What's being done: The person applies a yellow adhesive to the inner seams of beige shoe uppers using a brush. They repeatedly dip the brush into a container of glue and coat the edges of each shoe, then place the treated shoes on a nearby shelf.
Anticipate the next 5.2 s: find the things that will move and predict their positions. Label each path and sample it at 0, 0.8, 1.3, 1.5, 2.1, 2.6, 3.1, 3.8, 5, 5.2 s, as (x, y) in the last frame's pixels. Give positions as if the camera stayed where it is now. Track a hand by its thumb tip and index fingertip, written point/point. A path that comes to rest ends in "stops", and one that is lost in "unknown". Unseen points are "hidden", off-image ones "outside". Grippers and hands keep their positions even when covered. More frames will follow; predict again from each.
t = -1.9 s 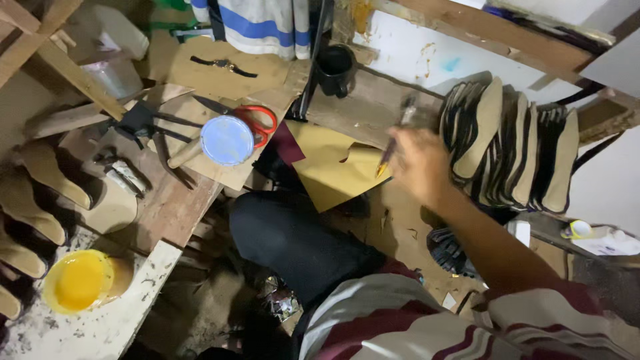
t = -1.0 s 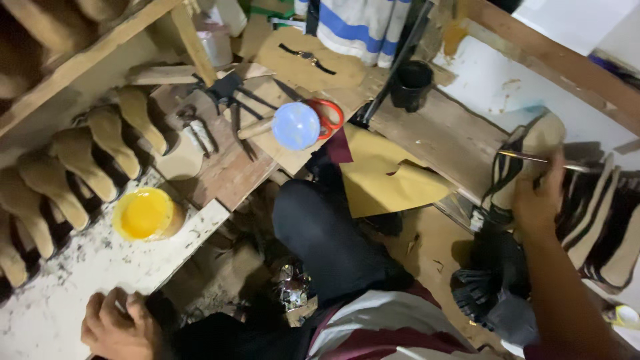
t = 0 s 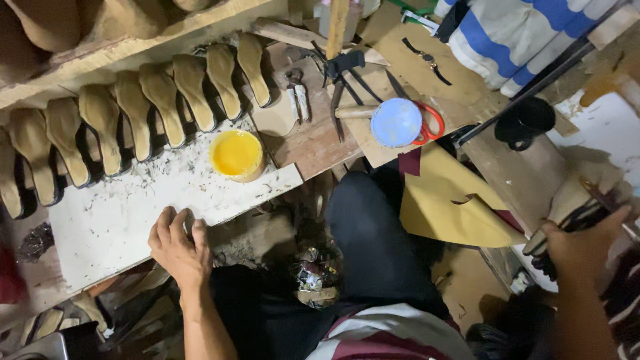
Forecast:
glue brush with maroon and yellow handle: (606, 202) (299, 235) (331, 226) (332, 230) (329, 228) (326, 237) (325, 189) (299, 216) (319, 132) (295, 118)
large stack of beige insoles: (580, 218) (255, 266) (98, 230) (103, 231) (83, 237) (70, 248) stops
small stack of beige insoles: hidden hidden hidden hidden hidden (129, 209) (291, 242) (313, 279) (296, 267) (278, 271)
single beige insole: hidden hidden hidden hidden hidden hidden (294, 239) (320, 281) (303, 263) (288, 267)
left hand: (199, 222)/(184, 210) (266, 272)/(245, 240) (129, 235)/(62, 216) (158, 225)/(81, 209) (139, 237)/(85, 229) (150, 241)/(99, 234) (301, 277)/(280, 254) (335, 304)/(340, 266) (312, 271)/(295, 250) (290, 275)/(284, 254)
right hand: (544, 226)/(632, 215) (301, 301)/(300, 220) (329, 267)/(324, 213) (332, 268)/(325, 220) (331, 264)/(321, 219) (332, 268)/(318, 231) (312, 230)/(313, 187) (314, 248)/(289, 206) (309, 140)/(300, 136) (283, 132)/(280, 126)

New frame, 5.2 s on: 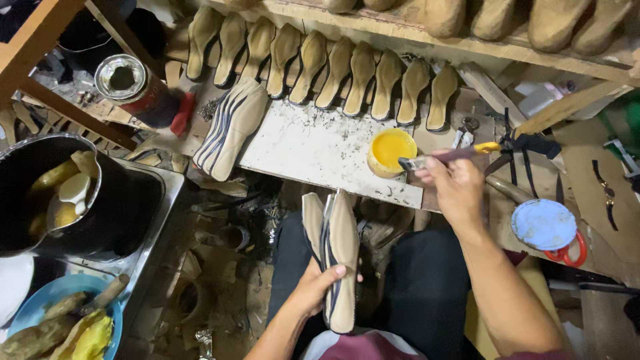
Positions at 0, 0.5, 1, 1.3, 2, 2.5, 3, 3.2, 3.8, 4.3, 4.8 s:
glue brush with maroon and yellow handle: (449, 156) (417, 134) (435, 144) (405, 184) (381, 220) (367, 274) (428, 149) (414, 142) (425, 174) (397, 206) (370, 282)
small stack of beige insoles: (333, 256) (329, 243) (334, 237) (344, 238) (341, 223) (324, 204) (321, 216) (324, 223) (334, 229) (339, 227) (321, 210)
single beige insole: (343, 260) (338, 247) (344, 241) (354, 242) (353, 227) (338, 205) (331, 219) (334, 225) (344, 234) (350, 229) (333, 212)
left hand: (343, 268)/(344, 248) (331, 253)/(343, 238) (334, 248)/(350, 234) (348, 252)/(363, 237) (333, 222)/(360, 224) (333, 214)/(339, 202) (322, 225)/(336, 224) (324, 231)/(339, 230) (329, 239)/(348, 235) (336, 232)/(356, 232) (324, 215)/(341, 213)
right hand: (430, 159)/(429, 153) (401, 144)/(409, 142) (416, 158)/(418, 158) (390, 193)/(394, 184) (372, 235)/(372, 227) (359, 282)/(362, 270) (411, 160)/(416, 154) (404, 150)/(410, 147) (406, 187)/(407, 179) (383, 219)/(382, 210) (363, 293)/(364, 282)

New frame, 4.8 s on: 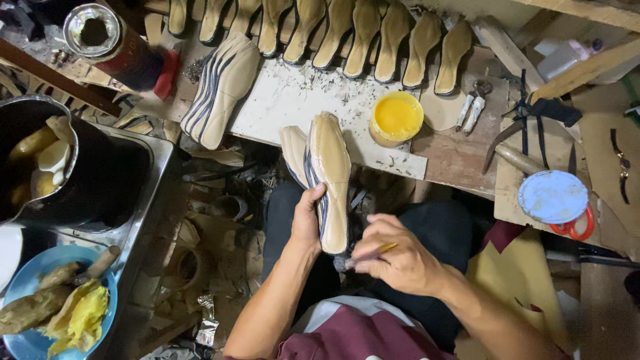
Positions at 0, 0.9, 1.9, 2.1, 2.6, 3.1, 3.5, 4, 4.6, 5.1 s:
glue brush with maroon and yellow handle: (368, 254) (378, 204) (382, 209) (376, 205) (369, 190) (340, 137) (342, 172) (334, 166) (292, 105) outside
small stack of beige insoles: (319, 180) (330, 186) (292, 170) (287, 171) (265, 171) (274, 175) (278, 176) (274, 179) (252, 188) (250, 191)
single beige insole: (331, 182) (344, 188) (310, 167) (304, 168) (298, 159) (292, 143) (292, 143) (289, 144) (201, 47) outside
single beige insole: hidden hidden hidden hidden (277, 171) (284, 176) (287, 176) (283, 179) (261, 188) (258, 190)
left hand: (321, 186)/(340, 183) (336, 197)/(345, 184) (312, 183)/(308, 163) (306, 183)/(303, 164) (281, 188)/(288, 169) (285, 185)/(291, 169) (287, 186)/(295, 169) (283, 192)/(290, 174) (264, 201)/(274, 180) (262, 202)/(271, 182)
right hand: (360, 265)/(361, 254) (361, 214)/(364, 204) (369, 226)/(375, 195) (363, 225)/(367, 191) (353, 208)/(357, 173) (329, 153)/(331, 126) (332, 191)/(337, 159) (324, 184)/(328, 155) (270, 126)/(277, 84) outside

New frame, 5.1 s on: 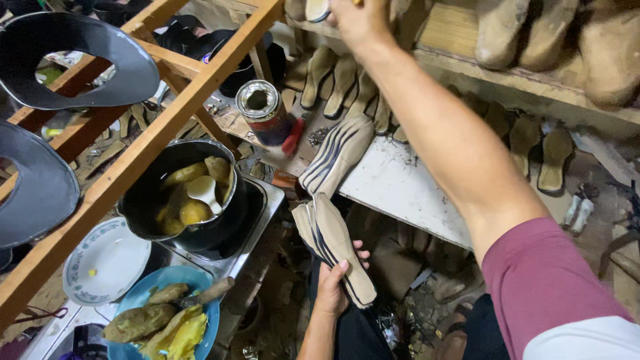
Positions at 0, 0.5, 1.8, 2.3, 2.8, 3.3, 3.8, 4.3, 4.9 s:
glue brush with maroon and yellow handle: (355, 2) outside (523, 195) (528, 221) (538, 244) (487, 290) (478, 347) (493, 278) (462, 337)
small stack of beige insoles: (333, 247) (339, 246) (398, 275) (408, 280) (434, 295) (430, 273) (420, 264) (436, 282) (417, 263)
single beige insole: (317, 7) outside hidden hidden hidden hidden hidden hidden hidden
single beige insole: (341, 248) (348, 247) (406, 280) (417, 284) (443, 300) (441, 277) (430, 265) (448, 285) (428, 265)
left hand: (345, 260)/(352, 242) (351, 258)/(356, 240) (398, 298)/(412, 279) (404, 302)/(414, 288) (427, 317)/(440, 301) (420, 282)/(437, 281) (422, 280)/(427, 262) (435, 303)/(441, 279) (419, 281)/(421, 259)
right hand: outside outside (506, 202)/(518, 200) (513, 231)/(512, 225) (510, 245)/(515, 239) (472, 302)/(472, 291) (471, 353)/(478, 344) (472, 280)/(483, 273) (451, 346)/(456, 333)

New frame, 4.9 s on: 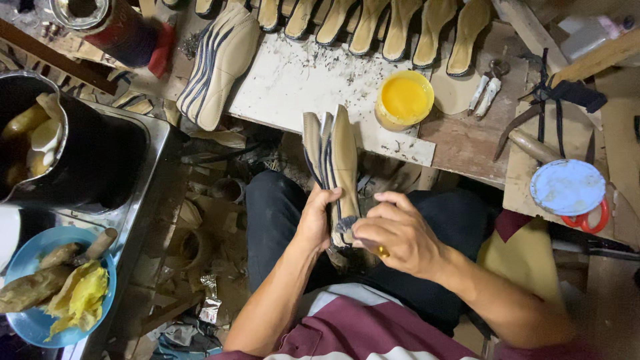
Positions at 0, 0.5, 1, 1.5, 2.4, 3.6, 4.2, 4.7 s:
glue brush with maroon and yellow handle: (364, 237) (451, 116) (444, 89) (433, 116) (387, 195) (395, 186) (427, 186) (381, 192)
small stack of beige insoles: (334, 175) (318, 173) (328, 187) (333, 191) (342, 183) (344, 196) (313, 171) (298, 161)
single beige insole: (345, 175) (328, 174) (336, 189) (340, 194) (350, 184) (353, 200) (325, 171) (314, 158)
left hand: (335, 192)/(340, 170) (316, 193)/(325, 175) (320, 205)/(336, 194) (321, 207)/(339, 194) (332, 197)/(353, 186) (333, 215)/(352, 198) (316, 193)/(325, 175) (311, 179)/(310, 157)
right hand: (355, 247)/(358, 235) (427, 131)/(428, 122) (428, 99)/(433, 94) (423, 128)/(425, 122) (373, 207)/(373, 200) (390, 187)/(390, 176) (401, 193)/(401, 179) (368, 210)/(370, 177)

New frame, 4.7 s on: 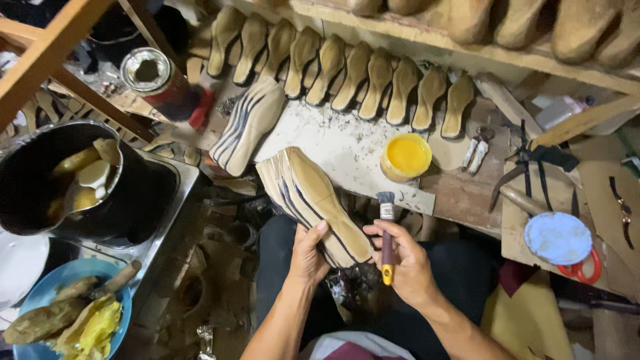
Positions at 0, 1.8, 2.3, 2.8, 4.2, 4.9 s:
glue brush with maroon and yellow handle: (387, 238) hidden (409, 105) (423, 145) (414, 193) (376, 266)
small stack of beige insoles: (310, 206) (301, 215) (300, 219) (327, 239) (359, 248) (354, 225)
left hand: (322, 223)/(321, 203) (308, 226)/(315, 214) (303, 229)/(312, 218) (318, 244)/(343, 244) (353, 260)/(365, 243) (348, 239)/(360, 219)

